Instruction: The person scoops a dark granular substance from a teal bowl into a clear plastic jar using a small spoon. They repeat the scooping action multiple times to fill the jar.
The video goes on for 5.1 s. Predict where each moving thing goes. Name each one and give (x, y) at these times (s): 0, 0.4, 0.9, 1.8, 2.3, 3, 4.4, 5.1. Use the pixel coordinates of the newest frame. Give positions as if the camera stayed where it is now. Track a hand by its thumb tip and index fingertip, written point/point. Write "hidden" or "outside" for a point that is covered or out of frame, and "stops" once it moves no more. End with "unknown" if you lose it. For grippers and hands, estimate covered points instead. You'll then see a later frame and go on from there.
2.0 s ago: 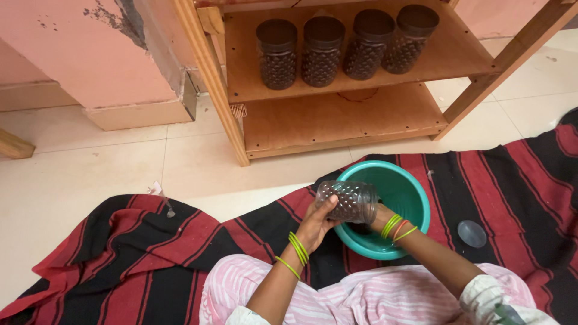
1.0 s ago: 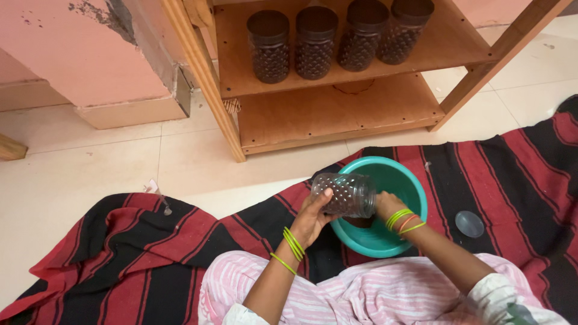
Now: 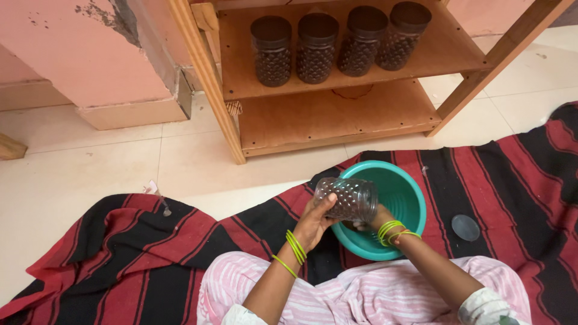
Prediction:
clear textured plastic jar: (346, 200) (340, 195) (337, 191) (334, 191) (341, 196) (342, 198) (342, 196) (330, 189)
small blue plastic spoon: hidden (372, 210) (379, 183) hidden hidden hidden hidden (358, 185)
left hand: (332, 196)/(339, 187) (325, 192)/(336, 188) (321, 189)/(333, 185) (317, 187)/(329, 182) (325, 192)/(335, 188) (326, 195)/(335, 188) (327, 193)/(336, 186) (313, 187)/(326, 182)
right hand: (356, 211)/(354, 212) (376, 208)/(368, 205) (394, 194)/(389, 177) (371, 200)/(361, 193) (358, 223)/(347, 218) (373, 218)/(362, 215) (366, 209)/(358, 205) (373, 200)/(367, 184)

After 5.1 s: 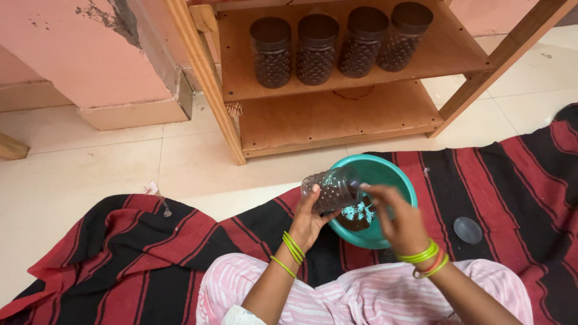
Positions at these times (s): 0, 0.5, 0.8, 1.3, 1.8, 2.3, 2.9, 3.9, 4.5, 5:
clear textured plastic jar: (331, 190) (328, 188) (327, 186) (331, 190) (334, 193) (320, 182) (321, 182) (308, 177) (305, 176) (302, 175)
teal plastic bowl: (371, 201) (371, 201) (371, 201) (371, 201) (375, 201) (391, 172) (397, 180) (380, 180) (376, 187) (389, 186)
small blue plastic spoon: (359, 187) (356, 190) (371, 182) (402, 178) (408, 201) (412, 217) (425, 212) (379, 226) stops
left hand: (314, 188)/(327, 184) (308, 185)/(325, 183) (304, 184)/(323, 179) (308, 186)/(327, 182) (312, 188)/(329, 183) (295, 182)/(317, 176) (297, 182)/(320, 176) (279, 179)/(307, 173) (278, 178)/(304, 171) (276, 178)/(301, 170)
right hand: (374, 203)/(368, 186) (375, 205)/(369, 189) (387, 185)/(378, 178) (414, 178)/(411, 167) (406, 186)/(411, 189) (416, 199)/(419, 199) (432, 195)/(432, 199) (384, 215)/(381, 223) (381, 219)/(381, 225) (380, 218)/(381, 223)

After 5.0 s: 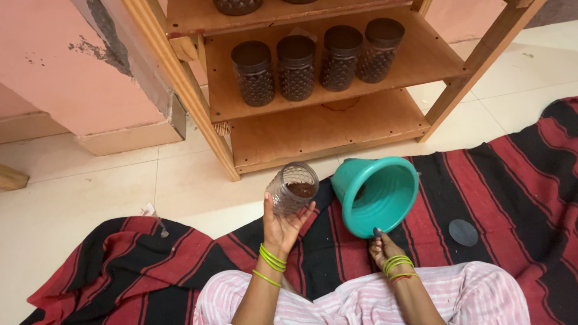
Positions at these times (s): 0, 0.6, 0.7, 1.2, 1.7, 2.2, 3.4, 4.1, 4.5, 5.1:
teal plastic bowl: (376, 196) (376, 190) (373, 194) (355, 198) (358, 198) (363, 193) (365, 194) (364, 198) (363, 201) (352, 192)
small blue plastic spoon: (377, 234) (378, 235) (377, 235) (377, 232) (385, 226) (391, 222) (397, 214) (396, 215) (398, 221) (384, 228)
right hand: (375, 226)/(377, 231) (378, 225)/(380, 231) (375, 225)/(377, 231) (384, 218)/(384, 224) (391, 209)/(397, 207) (400, 205)/(404, 203) (399, 198)/(405, 195) (399, 200)/(404, 196) (402, 205)/(403, 211) (388, 215)/(388, 220)

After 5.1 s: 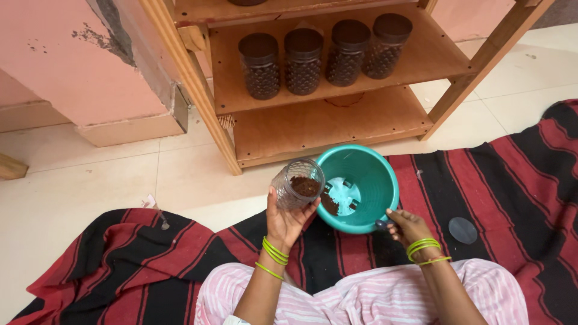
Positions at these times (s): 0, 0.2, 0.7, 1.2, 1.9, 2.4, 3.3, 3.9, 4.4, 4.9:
clear textured plastic jar: (298, 184) (299, 184) (302, 187) (305, 189) (315, 194) (322, 198) (316, 194) (304, 189) (318, 191) (299, 187)
teal plastic bowl: (355, 189) (354, 186) (354, 186) (351, 191) (341, 211) (342, 210) (338, 200) (341, 192) stops
small blue plastic spoon: (386, 225) (381, 225) (387, 200) (340, 220) (345, 224) hidden hidden (347, 187) (346, 173) (354, 162)
left hand: (270, 187)/(297, 177) (271, 187)/(299, 177) (273, 188)/(303, 180) (277, 190)/(303, 180) (289, 194)/(312, 186) (296, 196)/(316, 189) (289, 194)/(312, 185) (279, 192)/(300, 183) (288, 193)/(315, 185) (273, 191)/(315, 185)
right hand: (390, 212)/(391, 217) (386, 211)/(387, 218) (402, 198)/(396, 195) (347, 241)/(345, 229) (359, 241)/(347, 224) (343, 210)/(340, 208) (340, 203)/(336, 206) (360, 181)/(354, 182) (364, 172)/(354, 165) (377, 168)/(367, 159)

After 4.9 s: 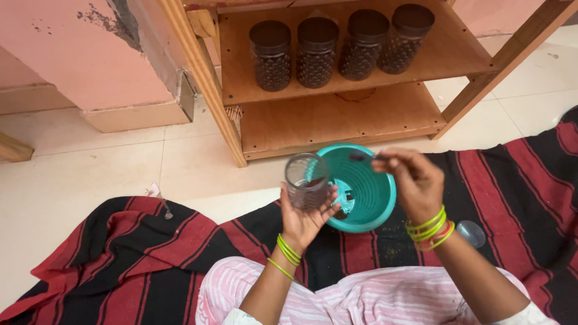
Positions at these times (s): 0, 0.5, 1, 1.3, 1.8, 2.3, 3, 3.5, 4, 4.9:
clear textured plastic jar: (307, 181) (305, 179) (323, 187) (323, 189) (324, 190) (325, 193) (333, 197) (339, 199) (333, 193) (334, 192)
teal plastic bowl: (352, 188) (352, 186) (361, 205) (362, 207) stops
small blue plastic spoon: (367, 157) (335, 208) (353, 197) hidden hidden hidden hidden hidden (362, 205) (353, 190)
left hand: (280, 184)/(324, 180) (275, 183)/(298, 173) (292, 184)/(318, 178) (291, 185)/(319, 180) (293, 186)/(320, 181) (293, 187)/(322, 183) (300, 189)/(328, 185) (306, 191)/(335, 188) (302, 189)/(329, 184) (308, 194)/(328, 184)
right hand: (391, 164)/(381, 155) (353, 214)/(337, 203) (356, 196)/(350, 190) (345, 201)/(341, 198) (348, 212)/(339, 207) (347, 217)/(338, 209) (357, 216)/(354, 211) (356, 212)/(352, 209) (374, 202)/(367, 200) (378, 209)/(360, 195)

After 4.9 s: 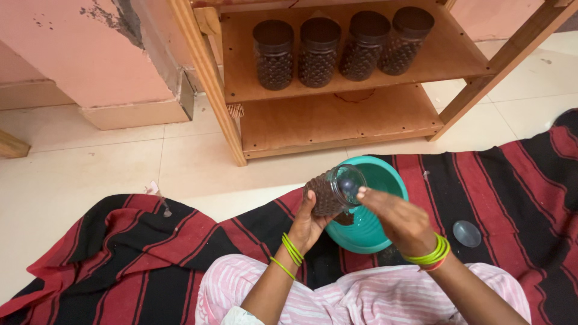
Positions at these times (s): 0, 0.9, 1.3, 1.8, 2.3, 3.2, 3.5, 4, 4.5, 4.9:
small blue plastic spoon: (354, 188) hidden hidden hidden hidden hidden hidden (382, 189) (352, 189) (364, 187)
right hand: (379, 208)/(361, 193) (346, 214)/(340, 206) (363, 214)/(352, 210) (364, 217)/(346, 212) (363, 213)/(354, 212) (353, 216)/(348, 210) (352, 211)/(346, 209) (401, 186)/(389, 184) (376, 204)/(358, 193) (394, 203)/(377, 189)

